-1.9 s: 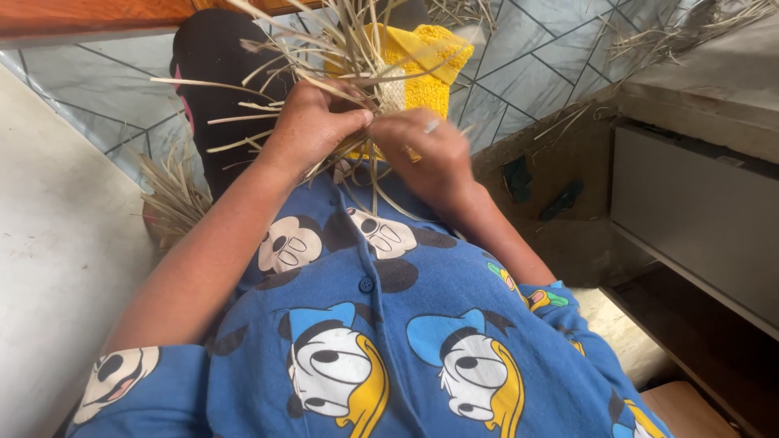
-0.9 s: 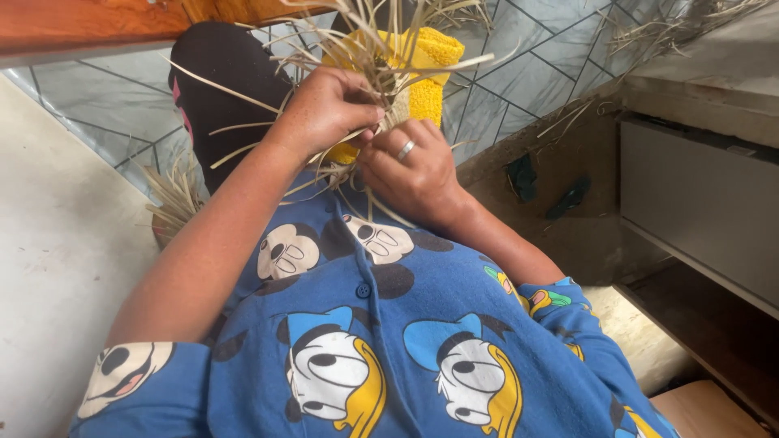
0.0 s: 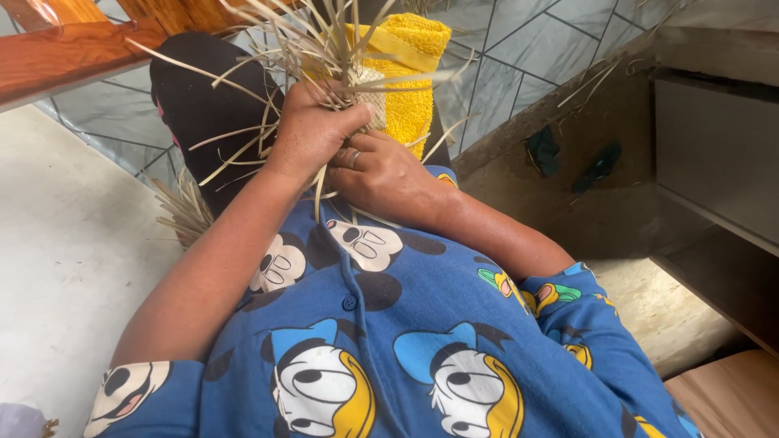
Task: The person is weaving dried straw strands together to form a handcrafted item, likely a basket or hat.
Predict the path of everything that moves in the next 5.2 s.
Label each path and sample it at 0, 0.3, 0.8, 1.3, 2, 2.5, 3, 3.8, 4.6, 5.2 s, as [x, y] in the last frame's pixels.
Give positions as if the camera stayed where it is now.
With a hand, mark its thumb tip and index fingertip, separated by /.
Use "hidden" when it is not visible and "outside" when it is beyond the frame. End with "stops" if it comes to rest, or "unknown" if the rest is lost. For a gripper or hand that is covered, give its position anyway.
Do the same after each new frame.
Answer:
woven straw basket with loose strands: [355, 92] [357, 94] [352, 94] [349, 92] [356, 84] [353, 88] [352, 88] [353, 77] [343, 64] [342, 76]
left hand: [364, 109]/[375, 103] [364, 108]/[371, 111] [374, 104]/[369, 94] [354, 113]/[354, 107] [360, 101]/[362, 96] [362, 107]/[357, 99] [362, 106]/[353, 110] [373, 82]/[355, 81] [373, 57]/[368, 63] [364, 80]/[359, 80]
right hand: [327, 167]/[341, 180] [330, 169]/[354, 182] [326, 167]/[317, 173] [339, 185]/[329, 175] [350, 136]/[338, 139] [338, 180]/[326, 170] [319, 188]/[334, 193] [316, 197]/[295, 188] [342, 122]/[342, 120] [347, 154]/[340, 154]

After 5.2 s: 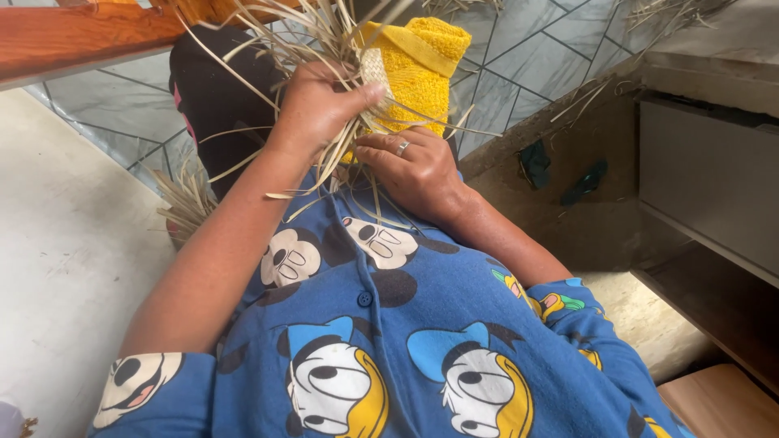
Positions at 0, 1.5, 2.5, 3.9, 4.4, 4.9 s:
woven straw basket with loose strands: [363, 78] [358, 75] [365, 61] [360, 72] stops
left hand: [383, 83]/[378, 83] [383, 79]/[372, 73] [386, 49]/[379, 47] [383, 91]/[373, 83] [384, 89]/[378, 72] [384, 91]/[377, 81]
right hand: [365, 153]/[357, 153] [378, 145]/[376, 137] [381, 137]/[378, 134] [361, 157]/[363, 162] [383, 158]/[381, 158] [363, 160]/[363, 165]

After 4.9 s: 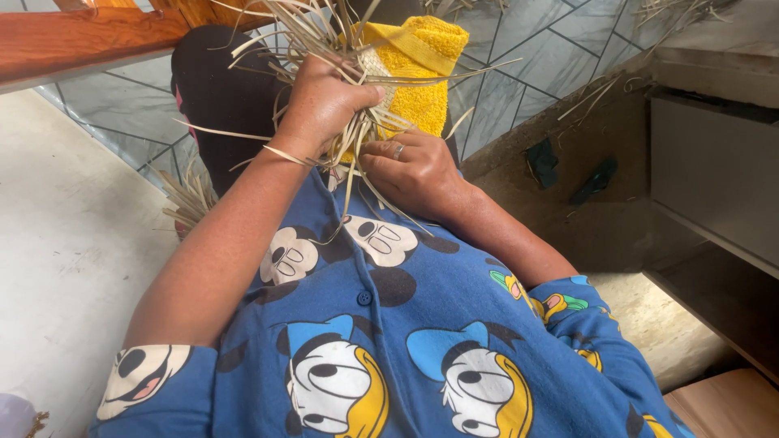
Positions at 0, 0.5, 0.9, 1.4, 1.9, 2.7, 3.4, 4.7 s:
woven straw basket with loose strands: [362, 75] [364, 78] [369, 76] [374, 73] [392, 67] [394, 76] [387, 71] [404, 83]
left hand: [387, 90]/[379, 81] [378, 103]/[382, 92] [363, 116]/[369, 102] [367, 91]/[375, 82] [382, 88]/[393, 77] [387, 98]/[386, 100] [366, 96]/[374, 105] [397, 109]/[407, 103]
right hand: [364, 159]/[365, 164] [363, 161]/[366, 172] [361, 161]/[365, 166] [405, 133]/[401, 130] [415, 75]/[418, 67] [411, 78]/[413, 68] [407, 92]/[388, 84] [420, 127]/[409, 126]

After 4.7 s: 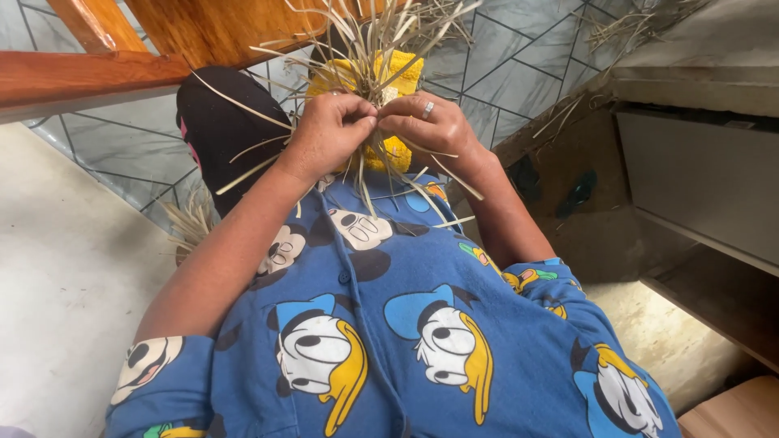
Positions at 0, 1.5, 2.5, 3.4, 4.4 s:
woven straw basket with loose strands: [374, 95] [365, 96] [362, 97] [346, 84] [347, 85]
left hand: [371, 119]/[379, 114] [365, 124]/[370, 124] [365, 118]/[364, 121] [356, 129]/[352, 109] [346, 113]/[341, 97]
right hand: [388, 128]/[380, 129] [377, 121]/[368, 121] [379, 134]/[374, 139] [364, 115]/[369, 95] [360, 125]/[361, 110]

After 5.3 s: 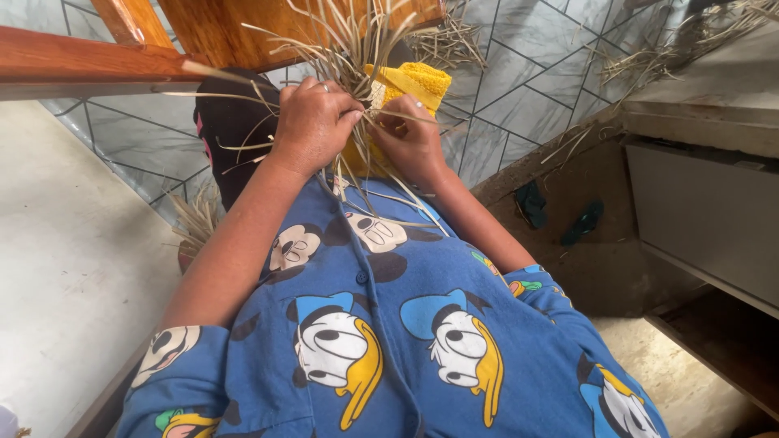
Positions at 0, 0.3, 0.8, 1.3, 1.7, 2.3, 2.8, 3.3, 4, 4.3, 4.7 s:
woven straw basket with loose strands: [365, 92] [365, 92] [366, 97] [365, 103] [368, 101] [363, 99] [361, 96] [361, 94] [363, 103] [362, 113] [358, 126]
left hand: [360, 113]/[362, 111] [357, 115]/[363, 110] [360, 120]/[358, 114] [362, 120]/[364, 118] [366, 121]/[368, 117] [347, 114]/[348, 110] [332, 109]/[338, 107] [350, 103]/[346, 97] [359, 124]/[364, 126] [368, 128]/[369, 128] [364, 135]/[364, 125]
right hand: [370, 123]/[379, 124] [370, 113]/[368, 113] [359, 139]/[379, 127] [362, 133]/[374, 150] [368, 132]/[377, 150] [365, 129]/[389, 149] [361, 129]/[380, 151] [359, 131]/[375, 149] [400, 119]/[398, 106] [372, 150]/[368, 74] [356, 164]/[357, 94]

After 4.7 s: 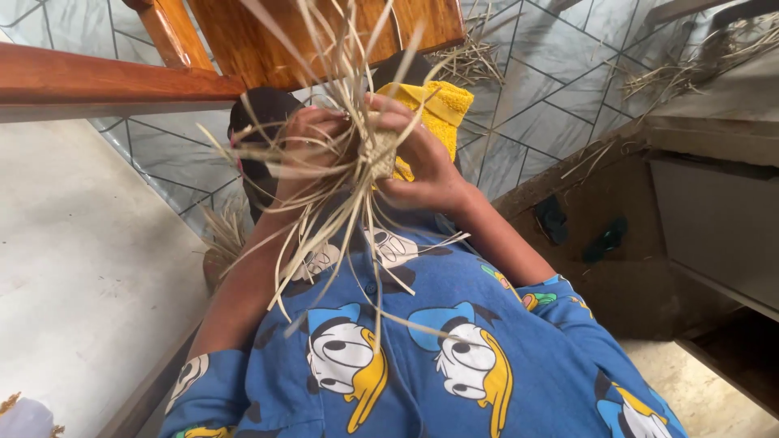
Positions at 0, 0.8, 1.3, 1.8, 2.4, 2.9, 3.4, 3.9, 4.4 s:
woven straw basket with loose strands: [368, 146] [383, 130] [424, 130] [433, 136] [425, 187] [438, 160] [434, 145] [417, 191] [450, 194]
varnished wooden chair: [231, 55] [231, 55] [231, 55] [243, 48] [245, 70] [249, 59] [242, 59] [244, 63] [245, 70]
left hand: [373, 154]/[374, 145] [368, 159]/[364, 142] [186, 161]/[98, 158] [166, 21]/[43, 46] [152, 25]/[26, 49] [141, 49]/[6, 79] [204, 72]/[117, 84] [204, 85]/[102, 81] [198, 87]/[109, 93]
right hand: [365, 181]/[366, 117] [403, 139]/[395, 100] [450, 119]/[430, 121] [461, 125]/[414, 131] [456, 187]/[410, 185] [467, 166]/[423, 151] [461, 153]/[428, 154] [442, 200]/[424, 174] [480, 199]/[452, 197]

